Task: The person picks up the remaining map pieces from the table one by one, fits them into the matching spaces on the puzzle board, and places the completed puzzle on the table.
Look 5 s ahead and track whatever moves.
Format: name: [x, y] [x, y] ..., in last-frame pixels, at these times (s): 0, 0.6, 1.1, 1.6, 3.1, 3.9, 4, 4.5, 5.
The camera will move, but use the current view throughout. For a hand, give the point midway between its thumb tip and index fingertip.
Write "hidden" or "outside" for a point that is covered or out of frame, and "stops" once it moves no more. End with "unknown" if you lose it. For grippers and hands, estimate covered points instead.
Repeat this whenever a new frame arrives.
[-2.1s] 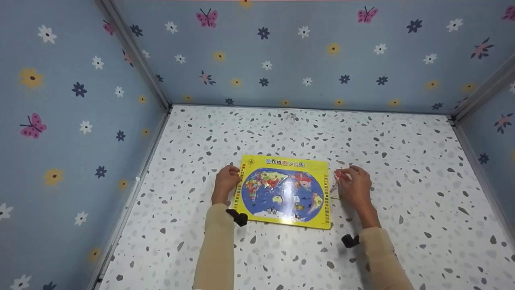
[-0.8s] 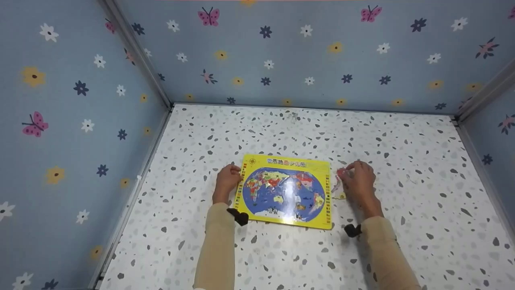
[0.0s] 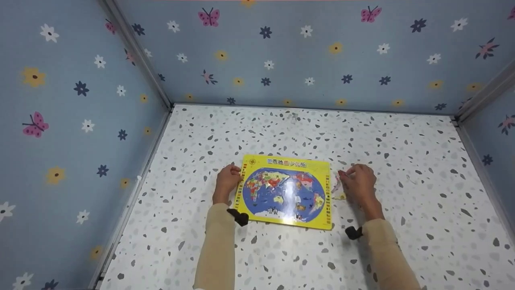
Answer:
red map puzzle piece: [342, 174] [344, 171] [337, 169] [326, 169] [304, 177] stops
right hand: [339, 172] [339, 169] [335, 167] [324, 166] [303, 171] [299, 170] stops

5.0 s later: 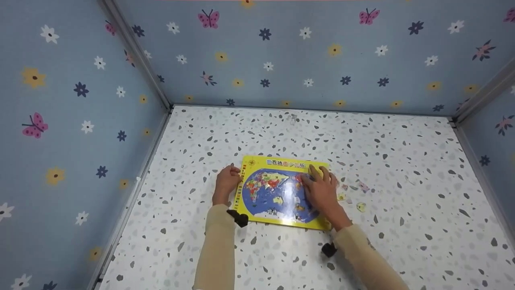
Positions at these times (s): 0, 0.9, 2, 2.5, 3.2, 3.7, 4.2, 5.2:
right hand: [296, 175] [307, 173] [325, 175] [335, 178] [341, 183] [341, 185] [343, 189] [346, 196]

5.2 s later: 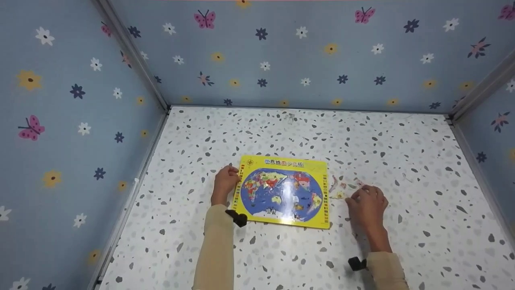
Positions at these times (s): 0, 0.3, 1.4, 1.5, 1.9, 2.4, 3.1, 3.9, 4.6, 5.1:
small multicolored map puzzle piece: [354, 193] [353, 194] [344, 187] [342, 185] [335, 180] [325, 176] [314, 174] [299, 177] [296, 175] [294, 176]
right hand: [344, 194] [343, 194] [338, 183] [337, 182] [331, 177] [320, 172] [309, 170] [297, 171] [291, 171] [290, 171]

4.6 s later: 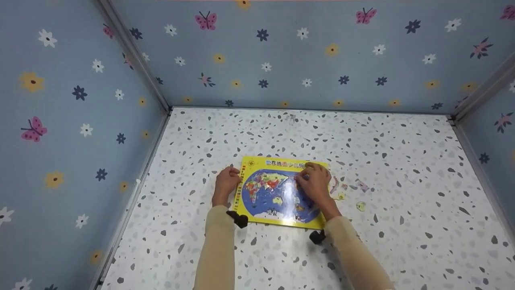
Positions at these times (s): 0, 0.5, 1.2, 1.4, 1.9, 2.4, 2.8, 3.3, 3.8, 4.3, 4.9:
right hand: [292, 172] [291, 172] [290, 173] [290, 173] [287, 173] [287, 178] [286, 180] [288, 184] [298, 184] [308, 183] [324, 181]

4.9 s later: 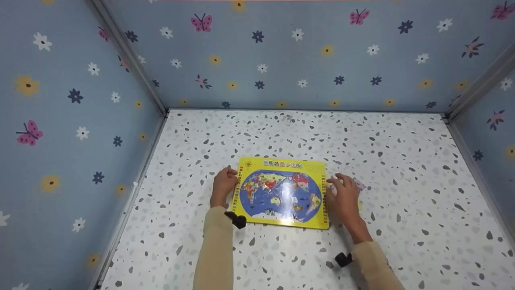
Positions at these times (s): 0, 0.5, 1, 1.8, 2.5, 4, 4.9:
pink and purple map puzzle piece: [360, 185] hidden hidden [362, 185] [361, 185] [358, 183] [344, 179]
right hand: [321, 181] [334, 179] [346, 181] [358, 183] [359, 184] [356, 181] [344, 177]

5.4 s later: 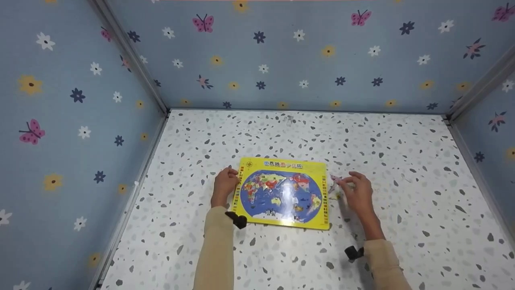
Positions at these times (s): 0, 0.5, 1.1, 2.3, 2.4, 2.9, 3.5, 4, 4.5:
pink and purple map puzzle piece: [336, 179] [327, 180] [318, 185] [306, 186] stops
right hand: [335, 178] [324, 180] [316, 181] [308, 183] [307, 183] [305, 182] stops

